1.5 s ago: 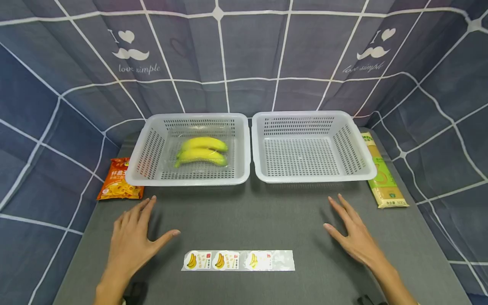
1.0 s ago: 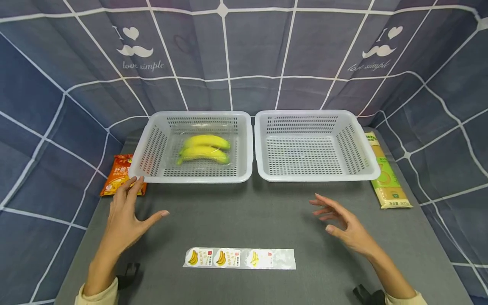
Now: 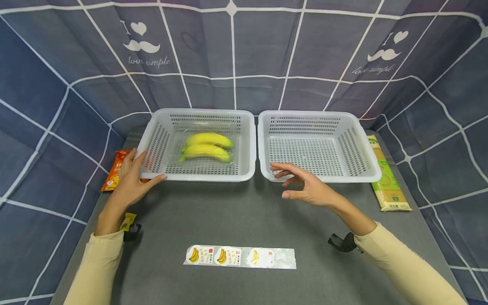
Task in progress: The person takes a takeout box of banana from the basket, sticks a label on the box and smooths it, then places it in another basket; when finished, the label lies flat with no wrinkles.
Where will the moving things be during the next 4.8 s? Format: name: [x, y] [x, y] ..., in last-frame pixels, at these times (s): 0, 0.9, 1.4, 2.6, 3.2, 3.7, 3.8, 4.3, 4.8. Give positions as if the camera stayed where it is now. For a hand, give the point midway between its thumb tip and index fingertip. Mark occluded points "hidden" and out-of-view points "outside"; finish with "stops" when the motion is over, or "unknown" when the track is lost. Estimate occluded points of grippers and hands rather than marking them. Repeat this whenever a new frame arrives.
clear plastic box of bananas: [207, 147] [207, 147] [207, 147] [206, 144] [206, 143] [205, 141] [206, 140] [216, 134] [229, 143]
right hand: [275, 181] [229, 139] [222, 137] [220, 132] [222, 129] [224, 127] [225, 126] [242, 121] [262, 130]

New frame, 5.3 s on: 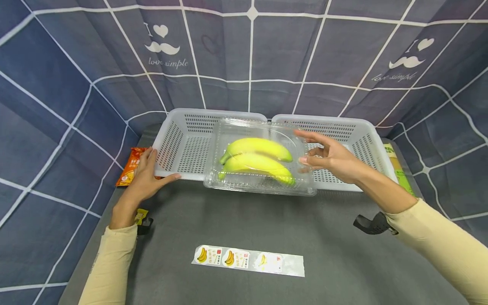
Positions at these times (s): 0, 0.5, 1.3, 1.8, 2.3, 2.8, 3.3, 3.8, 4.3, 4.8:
clear plastic box of bananas: [259, 157] [272, 184] [271, 227] [269, 218] stops
right hand: [296, 147] [310, 174] [306, 218] [300, 214] [298, 211] stops

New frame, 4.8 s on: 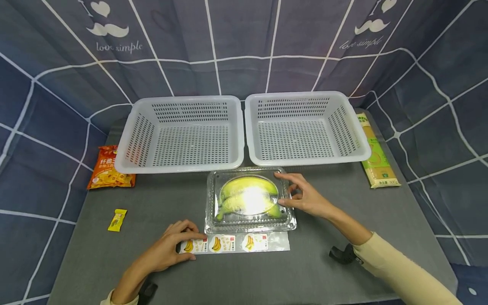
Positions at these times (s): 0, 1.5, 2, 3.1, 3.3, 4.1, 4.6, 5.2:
white strip of banana labels: [235, 243] [238, 240] [246, 219] [255, 186] [255, 186] [255, 183] [255, 178] [256, 176]
banana sticker label: [254, 242] [256, 244] [261, 234] [261, 195] stops
left hand: [198, 252] [198, 229] [210, 193] [229, 179] [245, 197] [247, 198] stops
right hand: [276, 190] [286, 191] [269, 205] [263, 185] stops

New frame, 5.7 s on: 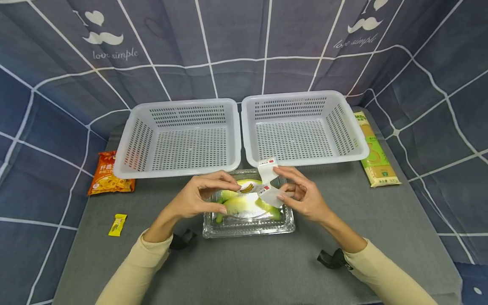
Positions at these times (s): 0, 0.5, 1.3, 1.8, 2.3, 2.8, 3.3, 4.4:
white strip of banana labels: [267, 176] [278, 179] [277, 180] [276, 180] [276, 181] [275, 182] [278, 183] [271, 209]
banana sticker label: [254, 188] [243, 200] [252, 199] stops
left hand: [231, 201] [229, 199] [240, 204] [242, 206] [246, 217] [245, 214] [244, 215] [243, 204]
right hand: [275, 185] [286, 187] [284, 189] [284, 189] [283, 190] [282, 190] [284, 189] [279, 207]

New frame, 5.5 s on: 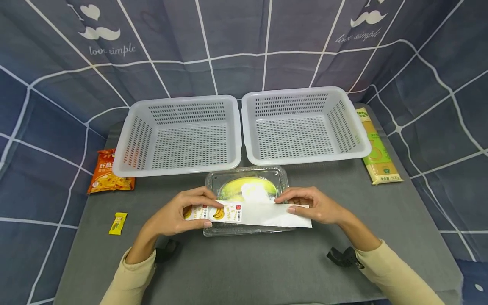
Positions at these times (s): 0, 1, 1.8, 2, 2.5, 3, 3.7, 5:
clear plastic box of bananas: [249, 197] [249, 197] [249, 197] [249, 197] [249, 197] [248, 198] [247, 199] [238, 202]
white strip of banana labels: [246, 213] [226, 246] stops
banana sticker label: [254, 193] [254, 193] [254, 193] [254, 193] [254, 193] [253, 197] [251, 198] [240, 201]
left hand: [212, 219] [200, 253] [193, 240] [193, 231] [209, 221] [212, 222] [210, 224] [199, 231]
right hand: [283, 209] [286, 199] [286, 199] [286, 199] [286, 199] [286, 200] [301, 187] [347, 138]

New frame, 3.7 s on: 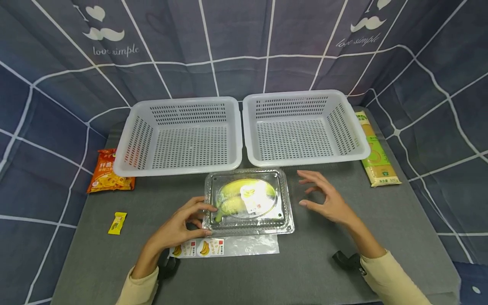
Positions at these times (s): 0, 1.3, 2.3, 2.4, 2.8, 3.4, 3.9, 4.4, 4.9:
clear plastic box of bananas: [247, 200] [238, 203] [234, 211] [234, 211] [236, 206] [245, 175] [268, 130] [286, 113] [292, 121]
banana sticker label: [252, 198] [241, 201] [236, 208] [236, 208] [239, 204] [248, 171] [270, 124] [291, 105] [300, 114]
left hand: [210, 225] [200, 231] [191, 242] [190, 242] [187, 237] [193, 203] [219, 152] [249, 125] [265, 128]
right hand: [301, 189] [346, 141] stops

